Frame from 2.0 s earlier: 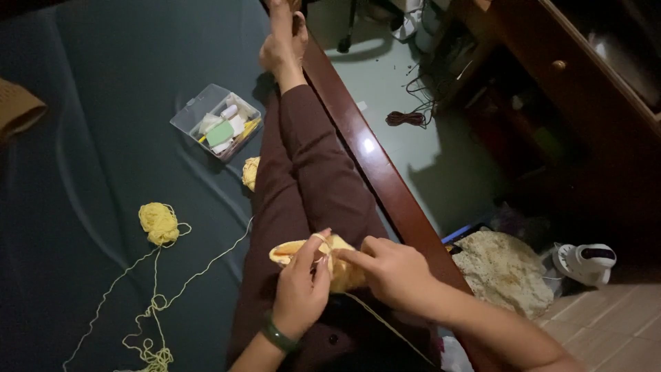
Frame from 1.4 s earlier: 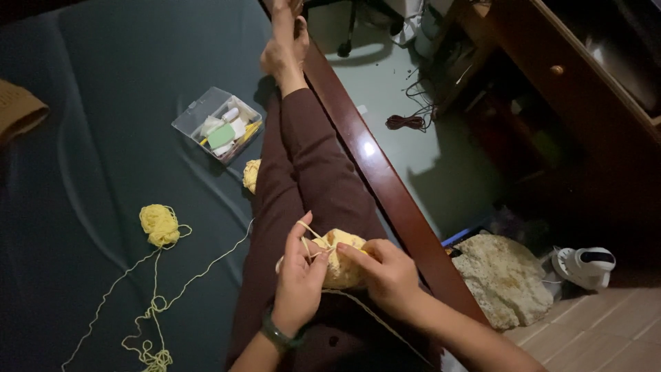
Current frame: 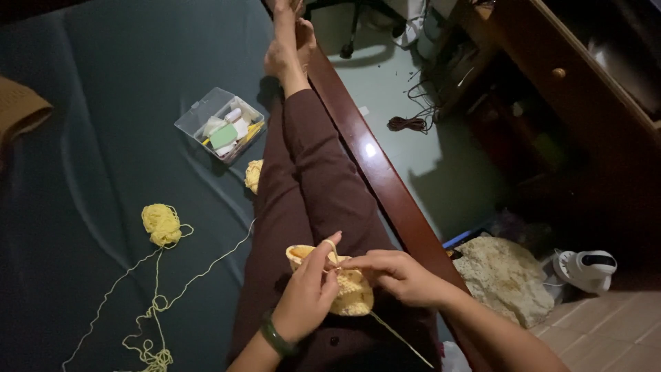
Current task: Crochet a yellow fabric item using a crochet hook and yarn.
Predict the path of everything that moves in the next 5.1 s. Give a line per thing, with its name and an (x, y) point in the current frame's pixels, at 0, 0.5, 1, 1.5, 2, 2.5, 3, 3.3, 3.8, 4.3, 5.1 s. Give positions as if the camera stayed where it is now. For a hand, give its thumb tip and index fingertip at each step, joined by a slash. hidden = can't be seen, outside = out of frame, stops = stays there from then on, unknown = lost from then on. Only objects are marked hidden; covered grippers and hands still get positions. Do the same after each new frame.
yellow crocheted fabric piece: (343, 285) (334, 268) (345, 306) (330, 319) (345, 305) (346, 294) (343, 299) (339, 304) (339, 285) (339, 256) (341, 268)
crochet hook with yellow handle: (341, 267) (350, 261) (354, 269) (368, 274) (358, 273) (355, 265) (345, 271) (365, 271) (364, 265) (356, 259) (347, 256)
left hand: (333, 272)/(338, 237) (333, 258)/(321, 225) (344, 275)/(328, 237) (338, 291)/(341, 251) (344, 276)/(338, 243) (346, 278)/(339, 240) (334, 273)/(342, 251) (332, 279)/(347, 256) (332, 272)/(338, 245) (329, 258)/(322, 241) (331, 264)/(325, 229)
right hand: (375, 274)/(342, 266) (354, 264)/(351, 256) (372, 272)/(362, 267) (380, 281)/(365, 276) (365, 281)/(341, 263) (363, 272)/(340, 259) (391, 272)/(346, 271) (366, 281)/(345, 279) (371, 274)/(346, 266) (363, 270)/(342, 254) (371, 270)/(346, 255)

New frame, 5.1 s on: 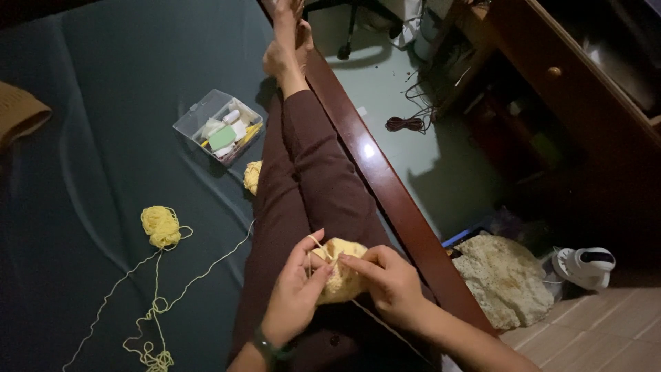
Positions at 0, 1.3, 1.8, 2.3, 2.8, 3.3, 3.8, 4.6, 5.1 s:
yellow crocheted fabric piece: (339, 272) (315, 263) (344, 304) (326, 328) (346, 303) (339, 307) (334, 308) (333, 288) (342, 260)
crochet hook with yellow handle: (345, 259) (352, 267) (351, 269) (366, 277) (347, 272) (340, 277) (344, 280) (357, 271) (346, 258)
left hand: (329, 267)/(322, 232) (335, 270)/(342, 246) (341, 275)/(336, 244) (333, 296)/(344, 266) (347, 287)/(342, 259) (329, 277)/(340, 267) (326, 289)/(339, 280) (324, 275)/(337, 262) (327, 262)/(325, 236)
right hand: (369, 273)/(344, 259) (355, 273)/(341, 263) (364, 272)/(357, 268) (373, 280)/(356, 279) (370, 282)/(340, 268) (365, 279)/(339, 276) (376, 279)/(343, 284) (369, 280)/(339, 272) (365, 280)/(339, 257)

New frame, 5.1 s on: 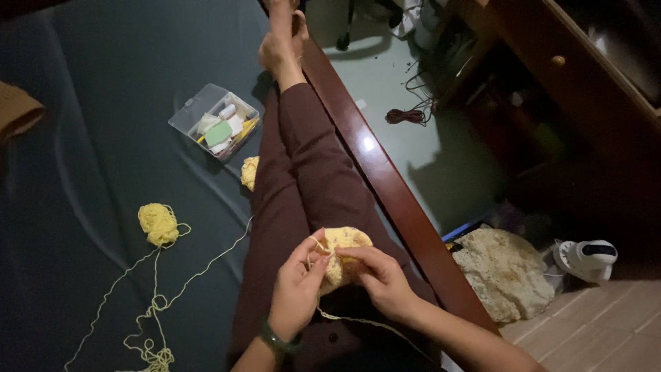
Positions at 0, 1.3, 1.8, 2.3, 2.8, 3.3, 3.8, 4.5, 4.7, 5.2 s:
yellow crocheted fabric piece: (341, 256) (338, 277) (343, 281) (344, 293) (320, 324) (345, 295) (337, 291) (334, 296) (335, 292) (336, 223)
crochet hook with yellow handle: (345, 254) (342, 273) (349, 260) (363, 263) (363, 274) (342, 267) (334, 267) (355, 268) (356, 267) (337, 239)
left hand: (326, 258)/(324, 232) (334, 278)/(345, 255) (333, 269)/(330, 238) (340, 273)/(338, 269) (332, 295)/(350, 274) (346, 281)/(347, 256) (323, 272)/(336, 251) (320, 280)/(336, 272) (321, 276)/(337, 271) (318, 246)/(311, 217)
right hand: (365, 276)/(338, 253) (381, 284)/(339, 271) (367, 269)/(352, 258) (366, 265)/(354, 262) (367, 279)/(353, 277) (372, 275)/(340, 265) (364, 274)/(329, 264) (360, 273)/(337, 277) (364, 270)/(336, 274) (341, 252)/(328, 239)

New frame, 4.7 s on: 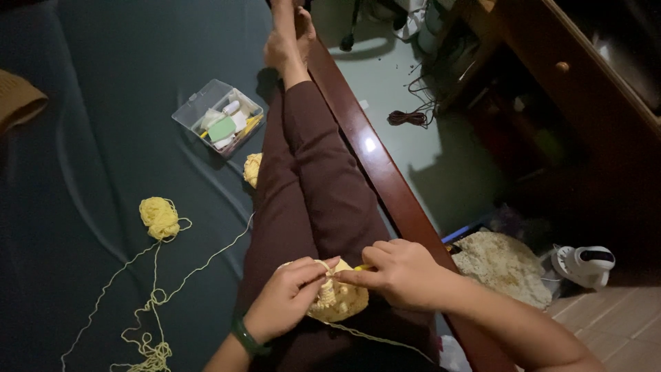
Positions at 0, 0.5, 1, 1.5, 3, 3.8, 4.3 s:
yellow crocheted fabric piece: (337, 293) (339, 223) (335, 258) (338, 277) (341, 294) (339, 316) (347, 277)
crochet hook with yellow handle: (358, 269) (340, 240) (357, 254) (336, 263) (351, 260) (363, 276) (358, 255)
left hand: (323, 277)/(339, 272) (320, 246)/(314, 217) (319, 259)/(322, 270) (322, 268)/(340, 261) (341, 272)/(337, 236) (343, 294)/(349, 259) (327, 275)/(337, 232)
right hand: (366, 272)/(338, 275) (343, 253)/(330, 239) (348, 266)/(332, 252) (380, 275)/(329, 265) (362, 271)/(358, 256) (370, 276)/(364, 273) (347, 277)/(343, 258)

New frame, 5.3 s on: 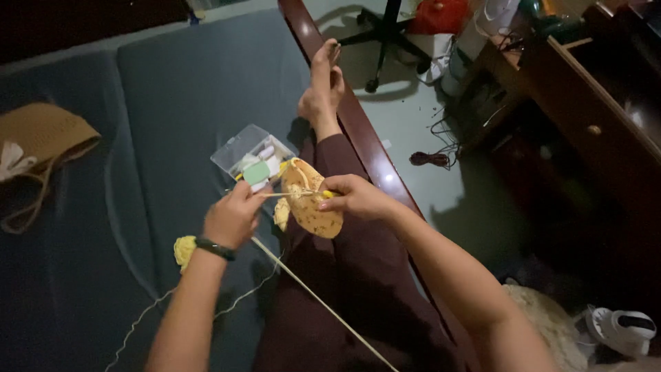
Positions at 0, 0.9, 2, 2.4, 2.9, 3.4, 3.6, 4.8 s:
yellow crocheted fabric piece: (313, 204) (272, 231) (340, 286) (333, 283) (333, 283) (337, 288) (333, 288) (330, 243)
crochet hook with yellow handle: (326, 193) (284, 213) (349, 256) (351, 256) (337, 253) (331, 261) (329, 265) (326, 255)
left hand: (252, 211)/(269, 189) (168, 183)/(185, 171) (316, 274)/(316, 251) (288, 279)/(317, 278) (334, 274)/(328, 236) (321, 264)/(325, 242) (315, 267)/(325, 245) (315, 252)/(304, 223)
right hand: (319, 207)/(324, 205) (280, 231)/(288, 225) (348, 281)/(347, 269) (348, 280)/(349, 268) (340, 256)/(335, 247) (354, 266)/(329, 261) (364, 267)/(326, 265) (330, 259)/(326, 249)

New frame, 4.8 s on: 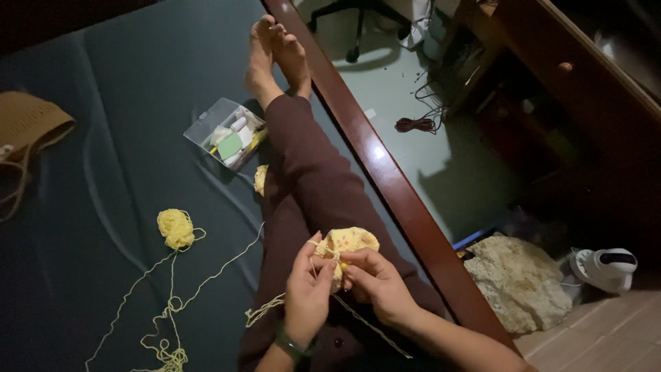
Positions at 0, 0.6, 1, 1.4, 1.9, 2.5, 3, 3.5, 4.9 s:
yellow crocheted fabric piece: (346, 253) (346, 301) (349, 303) (348, 294) (349, 301) (340, 273) (350, 302) (328, 333) (340, 301)
crochet hook with yellow handle: (343, 266) (351, 275) (345, 275) (341, 273) (346, 274) (353, 264) (370, 273) (368, 283) (341, 285)
left hand: (332, 264)/(318, 234) (333, 278)/(345, 254) (332, 276)/(340, 248) (342, 282)/(342, 250) (338, 278)/(343, 253) (338, 267)/(338, 240) (348, 285)/(344, 261) (336, 305)/(352, 276) (322, 282)/(338, 265)
right hand: (348, 270)/(343, 259) (388, 287)/(349, 276) (383, 289)/(341, 275) (373, 285)/(343, 274) (379, 285)/(348, 275) (362, 272)/(355, 260) (365, 277)/(367, 274) (368, 288)/(357, 286) (372, 278)/(339, 285)

